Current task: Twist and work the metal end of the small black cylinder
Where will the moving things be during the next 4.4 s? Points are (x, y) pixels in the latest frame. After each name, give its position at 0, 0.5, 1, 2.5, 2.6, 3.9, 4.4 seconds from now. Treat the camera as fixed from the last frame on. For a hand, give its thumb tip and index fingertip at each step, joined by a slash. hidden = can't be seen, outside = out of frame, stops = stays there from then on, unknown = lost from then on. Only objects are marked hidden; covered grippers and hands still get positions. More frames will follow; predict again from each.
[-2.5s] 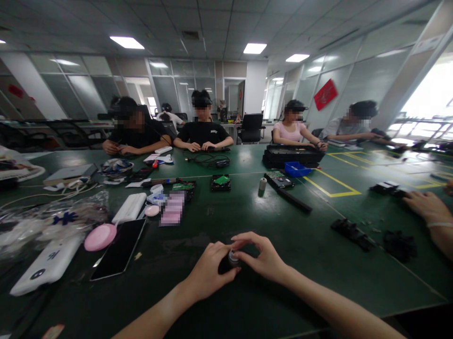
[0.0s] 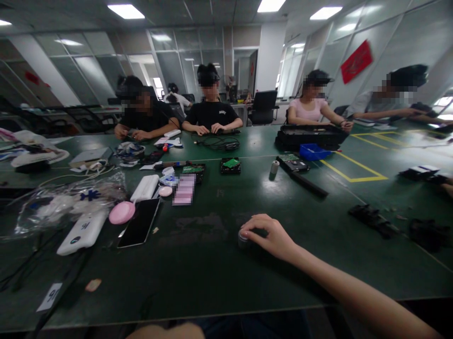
right hand: (245, 234)/(241, 233) (246, 225)/(243, 226) (275, 228)/(271, 225) (249, 236)/(241, 232) (250, 236)/(243, 232) (279, 231)/(275, 222) (248, 230)/(245, 229)

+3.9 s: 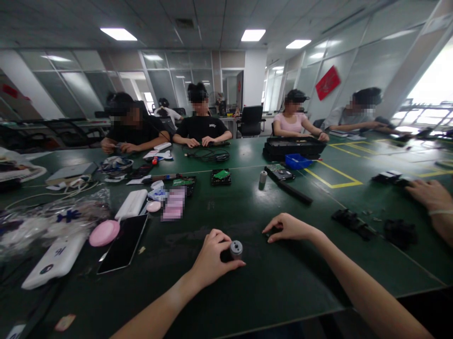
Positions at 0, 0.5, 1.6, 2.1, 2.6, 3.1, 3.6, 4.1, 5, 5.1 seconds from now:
right hand: (270, 241)/(266, 232) (239, 242)/(236, 241) (238, 247)/(233, 247) (240, 239)/(238, 239) (270, 225)/(269, 224) (238, 245)/(237, 246) (236, 250)/(238, 248) (253, 226)/(249, 227) (239, 242)/(238, 243) (237, 245)/(235, 246)

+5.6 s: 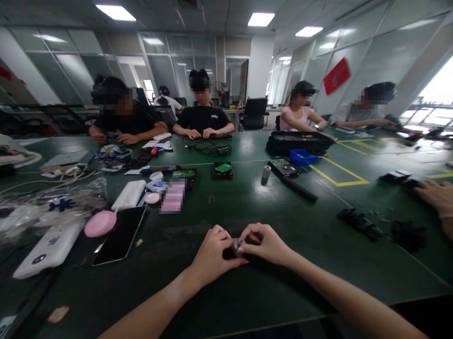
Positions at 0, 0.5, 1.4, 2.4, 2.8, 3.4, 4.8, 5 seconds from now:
right hand: (237, 249)/(239, 244) (239, 252)/(239, 248) (241, 246)/(241, 244) (267, 220)/(265, 219) (241, 243)/(238, 242) (237, 249)/(238, 247) (248, 235)/(243, 237) (263, 220)/(259, 220)

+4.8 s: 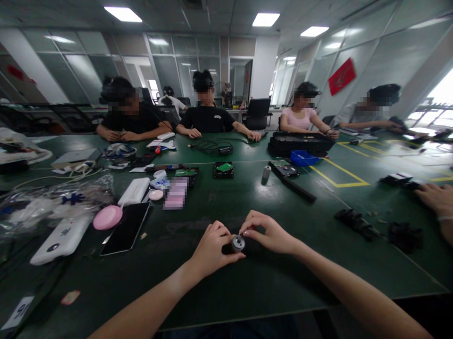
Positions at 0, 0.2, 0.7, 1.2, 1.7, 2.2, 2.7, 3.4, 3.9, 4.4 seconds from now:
right hand: (245, 231)/(241, 233) (261, 218)/(257, 217) (275, 227)/(269, 219) (247, 229)/(243, 226) (237, 243)/(235, 240) (236, 248)/(244, 242) (239, 243)/(237, 241) (240, 241)/(239, 240) (262, 213)/(259, 212) (273, 222)/(268, 214)

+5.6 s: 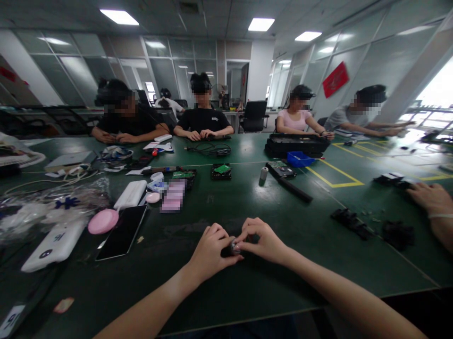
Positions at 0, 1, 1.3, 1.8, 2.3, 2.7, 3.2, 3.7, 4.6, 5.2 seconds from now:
left hand: (241, 258)/(235, 249) (241, 258)/(235, 248) (241, 258)/(235, 247) (241, 258)/(235, 247) (240, 258)/(237, 246) (241, 258)/(236, 247) (241, 258)/(237, 246) (240, 257)/(240, 243) (242, 256)/(239, 245) (240, 256)/(243, 239)
right hand: (235, 248)/(237, 245) (236, 246)/(236, 241) (236, 244)/(236, 240) (239, 248)/(236, 241) (238, 253)/(236, 242) (237, 248)/(237, 234) stops

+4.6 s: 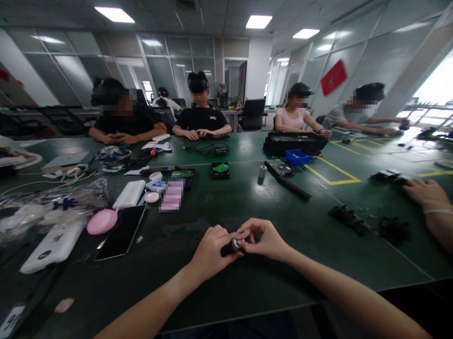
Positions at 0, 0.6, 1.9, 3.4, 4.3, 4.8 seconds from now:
right hand: (239, 246)/(238, 234) (239, 247)/(238, 233) (255, 215)/(255, 202) (238, 235)/(236, 231) (238, 243)/(235, 230) (240, 245)/(235, 231)

